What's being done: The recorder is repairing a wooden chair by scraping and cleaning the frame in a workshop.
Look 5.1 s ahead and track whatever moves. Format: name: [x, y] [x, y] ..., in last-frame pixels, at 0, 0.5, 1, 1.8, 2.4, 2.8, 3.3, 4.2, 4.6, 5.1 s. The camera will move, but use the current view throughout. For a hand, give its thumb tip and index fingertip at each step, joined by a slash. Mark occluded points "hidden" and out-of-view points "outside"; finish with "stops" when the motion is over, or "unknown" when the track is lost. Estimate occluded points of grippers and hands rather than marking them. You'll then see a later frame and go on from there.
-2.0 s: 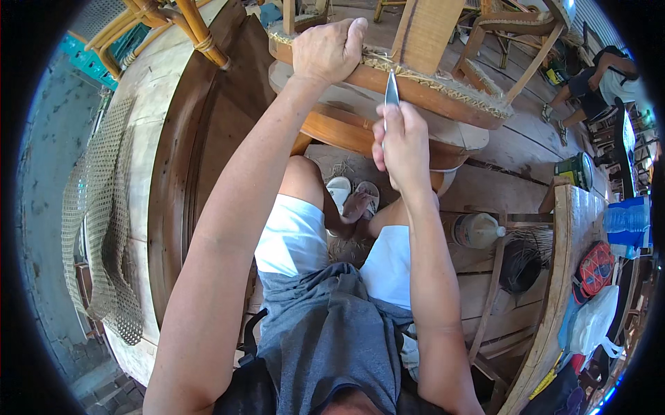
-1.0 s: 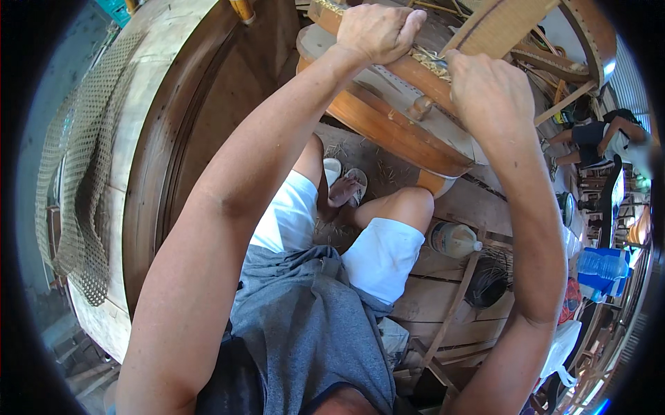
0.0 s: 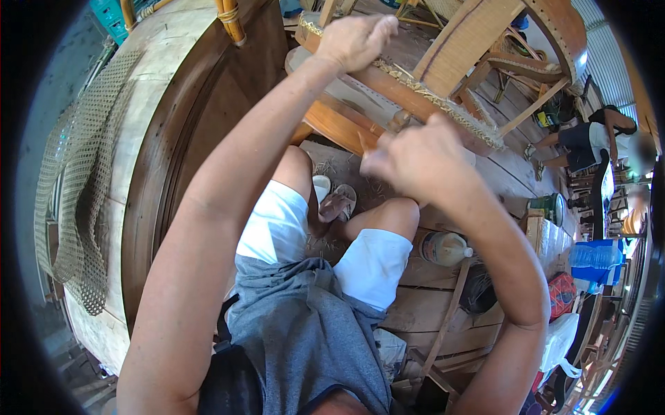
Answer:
wooden chair with woven trim: [416, 99] [407, 98] [409, 100] [411, 93] [411, 99] [411, 101] [423, 113] [397, 88] [419, 107] [429, 114]
small metal knife: [404, 71] [401, 70] hidden hidden [426, 85] hidden hidden [397, 288] [405, 288] [418, 289]
left hand: [394, 25]/[382, 37] [375, 16]/[363, 40] [375, 17]/[362, 37] [377, 20]/[364, 37] [374, 15]/[362, 42] [376, 15]/[364, 38] [379, 29]/[375, 31] [381, 4]/[372, 3] [407, 70]/[377, 58] [442, 101]/[395, 80]
right hand: [379, 157]/[394, 152] [425, 74]/[423, 73] [423, 71]/[423, 72] [343, 172]/[370, 149] [432, 88]/[449, 97] [431, 84]/[443, 89] [432, 91]/[442, 94] [390, 285]/[400, 280] [368, 303]/[363, 303] [420, 278]/[416, 275]

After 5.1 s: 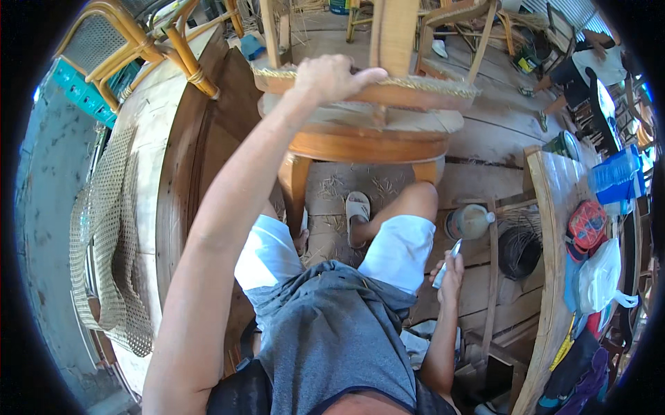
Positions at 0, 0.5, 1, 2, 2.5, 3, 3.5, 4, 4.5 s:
wooden chair with woven trim: [382, 95] [338, 126] [329, 123] [421, 94] [384, 99] stops
small metal knife: [447, 265] [421, 121] [308, 47] [523, 34] [470, 24] [470, 29] [448, 165] [420, 117] [418, 104]
left hand: [385, 78]/[344, 80] [331, 114]/[303, 129] [190, 86]/[205, 92] outside outside/[315, 17] outside outside unknown
right hand: [445, 253]/[441, 252] [408, 124]/[408, 133] [295, 69]/[326, 54] [495, 28]/[496, 37] [443, 25]/[448, 35] [439, 29]/[441, 36] [447, 167]/[446, 146] [421, 124]/[421, 100] [417, 112]/[420, 92]

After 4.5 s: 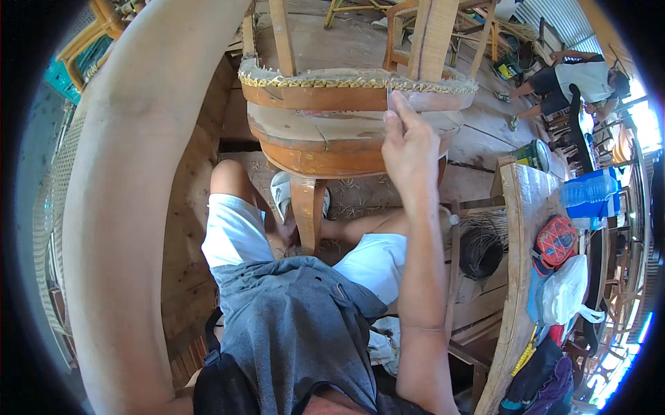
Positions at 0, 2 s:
right hand: [390, 114]/[397, 92] [380, 110]/[385, 114]

